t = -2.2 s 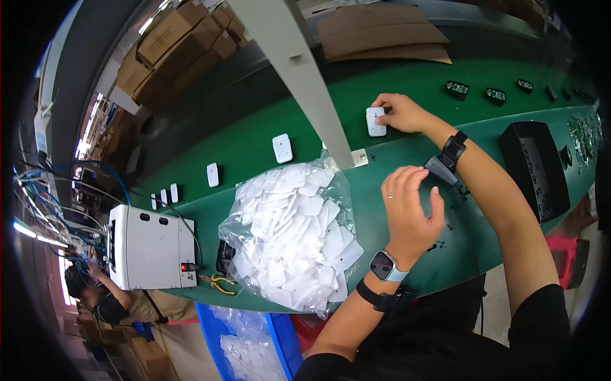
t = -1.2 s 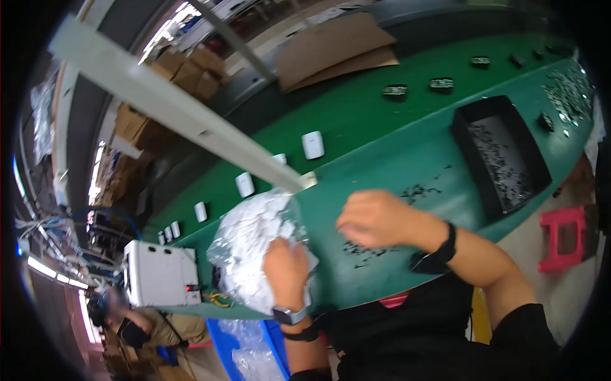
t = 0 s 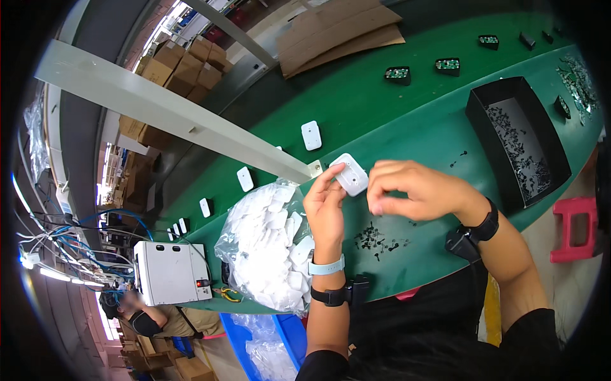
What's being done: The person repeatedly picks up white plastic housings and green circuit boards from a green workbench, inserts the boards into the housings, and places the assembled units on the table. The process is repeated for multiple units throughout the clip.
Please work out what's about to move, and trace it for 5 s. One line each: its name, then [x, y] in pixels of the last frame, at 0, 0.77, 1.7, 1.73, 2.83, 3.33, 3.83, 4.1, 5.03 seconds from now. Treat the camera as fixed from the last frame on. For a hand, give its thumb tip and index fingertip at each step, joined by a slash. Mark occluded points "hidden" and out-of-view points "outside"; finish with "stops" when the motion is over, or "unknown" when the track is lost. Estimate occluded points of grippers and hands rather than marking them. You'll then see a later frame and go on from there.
white plastic cover: [350, 174] [354, 186] [359, 182] [359, 182] [343, 182] [355, 174] [369, 173] [367, 174] [363, 179]
black housing with circuit board: [397, 75] [397, 75] [397, 75] [397, 75] [357, 100] [375, 179] [379, 169] [378, 170] [370, 174]
left hand: [339, 186]/[336, 167] [363, 189]/[345, 175] [369, 187]/[363, 169] [368, 187]/[362, 169] [342, 185]/[351, 178] [343, 188]/[355, 169] [372, 195]/[367, 170] [374, 197]/[367, 171] [374, 192]/[353, 174]
right hand: [377, 215]/[380, 211] [374, 184]/[378, 179] [373, 181]/[377, 177] [373, 181]/[377, 176] [368, 108]/[367, 96] [385, 182]/[375, 158] [384, 175]/[385, 157] [382, 177]/[382, 159] [375, 189]/[372, 163]

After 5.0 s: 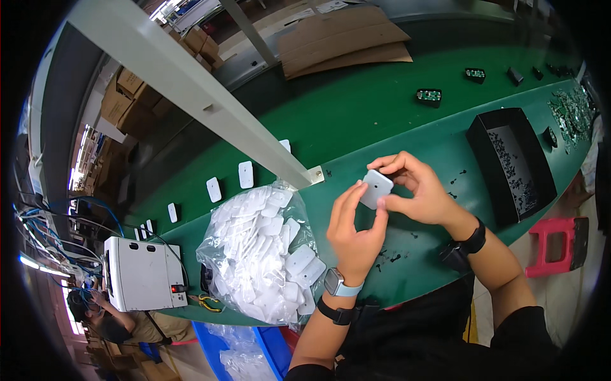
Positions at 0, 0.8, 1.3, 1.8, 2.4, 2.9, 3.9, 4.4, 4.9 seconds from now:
white plastic cover: [375, 189] [330, 161] [314, 143] stops
white plastic cover: hidden hidden hidden hidden [333, 175] [352, 181] [375, 188] [375, 191] [365, 188]
black housing with circuit board: [429, 97] [429, 97] [429, 97] [429, 97] [429, 97] [429, 97] [429, 97] [429, 97] [403, 104]
left hand: [381, 203]/[363, 183] [352, 191]/[329, 179] [364, 220]/[361, 212] [298, 254]/[294, 248] [325, 188]/[306, 159] [353, 192]/[337, 169] [380, 200]/[364, 181] [371, 195]/[370, 186] [360, 188]/[361, 184]
right hand: [384, 200]/[382, 174] [349, 156]/[350, 138] [335, 127]/[331, 110] [388, 236]/[384, 237] [392, 239]/[386, 238] [388, 242]/[387, 240] [388, 187]/[392, 181] [380, 195]/[378, 187] [402, 112]/[404, 92]

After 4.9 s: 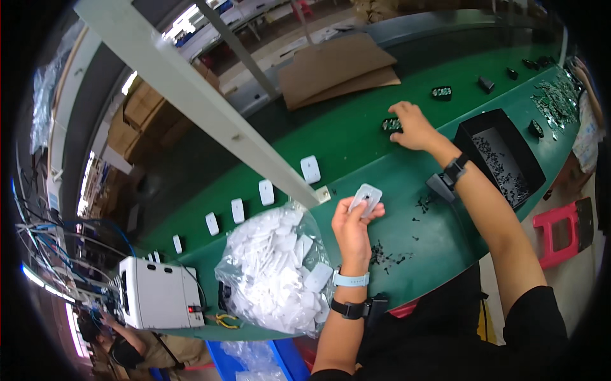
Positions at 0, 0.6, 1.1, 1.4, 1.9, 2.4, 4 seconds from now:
white plastic cover: [365, 200] [351, 199] [368, 196] [379, 193] [380, 196] [350, 165] [322, 160]
black housing with circuit board: [392, 125] [382, 195] [389, 191] [392, 190] [393, 189] hidden hidden
left hand: [361, 202]/[362, 198] [337, 203]/[349, 193] [362, 205]/[363, 192] [374, 210]/[372, 193] [383, 213]/[376, 197] [375, 203]/[353, 192] [349, 204]/[338, 185]
right hand: [393, 132]/[392, 115] [390, 210]/[385, 184] [387, 208]/[384, 180] [388, 203]/[385, 180] [390, 201]/[384, 180] [356, 168]/[350, 155] [417, 236]/[415, 236]

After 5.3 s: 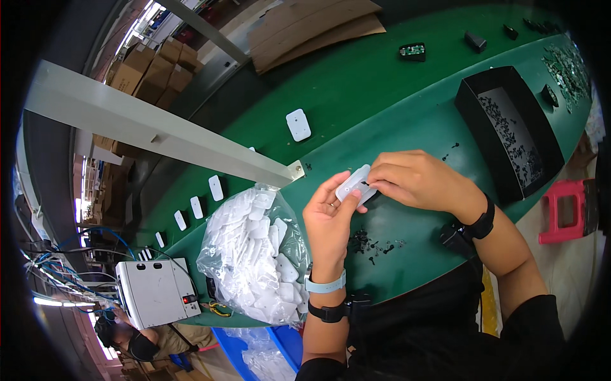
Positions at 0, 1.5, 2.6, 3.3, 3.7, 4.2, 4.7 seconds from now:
white plastic cover: [356, 186] [362, 191] [334, 184] [338, 175] [356, 176] [363, 173] [359, 176]
black housing with circuit board: [412, 52] [412, 52] [385, 65] [377, 168] [379, 169] [379, 170] [373, 169]
left hand: [356, 190]/[347, 168] [349, 194]/[357, 182] [331, 185]/[338, 174] [323, 181]/[333, 159] [352, 190]/[345, 164] [368, 194]/[359, 170] [368, 191]/[349, 173]
right hand: [379, 188]/[379, 181] [376, 186]/[374, 174] [390, 69]/[393, 60] [380, 165]/[366, 144] [376, 176]/[367, 152] [374, 181]/[367, 159] [372, 185]/[368, 161]

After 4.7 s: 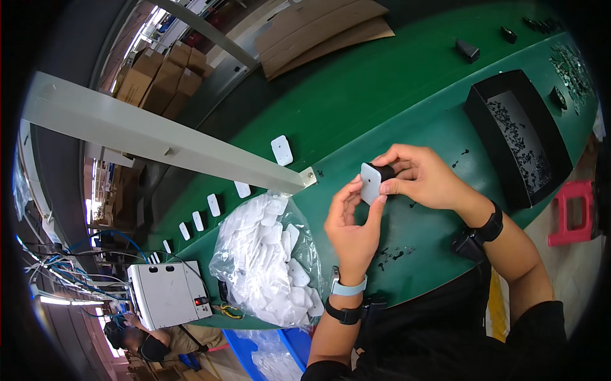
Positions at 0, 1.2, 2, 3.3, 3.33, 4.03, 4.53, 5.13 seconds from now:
white plastic cover: [282, 150] [282, 150] [272, 158] [240, 182] stops
white plastic cover: [370, 184] [311, 143] [286, 156] stops
white plastic cover: hidden hidden hidden hidden hidden hidden [289, 222] [342, 186]
left hand: [380, 198]/[360, 180] [372, 190]/[358, 175] [356, 205]/[347, 205] [356, 201]/[348, 200] [355, 201]/[347, 199] [304, 232]/[299, 228] [293, 234]/[286, 233] [331, 190]/[331, 184]
right hand: [383, 192]/[379, 169] [331, 130]/[324, 119] [281, 154]/[278, 132] [283, 127]/[273, 115] [291, 126]/[281, 116] [390, 216]/[383, 216] [379, 234]/[381, 231] [377, 208]/[377, 205]

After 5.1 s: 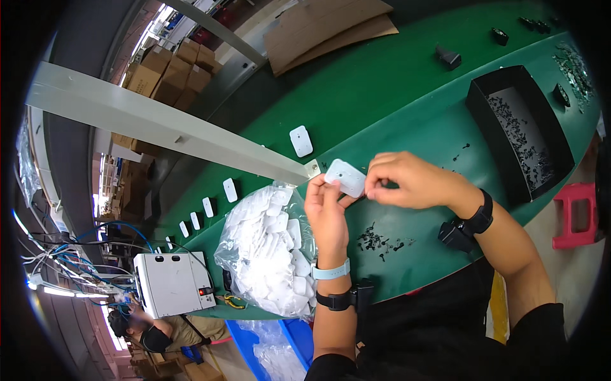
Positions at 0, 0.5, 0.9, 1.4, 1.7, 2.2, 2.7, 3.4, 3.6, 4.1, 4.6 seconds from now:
white plastic cover: [345, 178] [366, 184] [366, 187] [364, 191] [359, 186] [341, 179] [337, 179] [356, 176] [359, 176] stops
black housing with circuit board: [448, 57] [448, 57] [448, 57] [448, 57] [448, 57] [372, 77] [368, 174] stops
left hand: [334, 182]/[334, 176] [360, 190]/[358, 174] [361, 191]/[366, 176] [366, 192]/[372, 180] [357, 186]/[361, 177] [340, 181]/[345, 170] [316, 186]/[333, 171] [346, 189]/[351, 170] [354, 190]/[355, 171] [360, 195]/[358, 172] [365, 200]/[357, 179]
right hand: [377, 199]/[378, 196] [375, 185]/[378, 179] [377, 183]/[382, 176] [374, 190]/[372, 179] [380, 112]/[388, 102] [393, 89]/[384, 65] [384, 163]/[364, 143] [378, 185]/[374, 162] stops

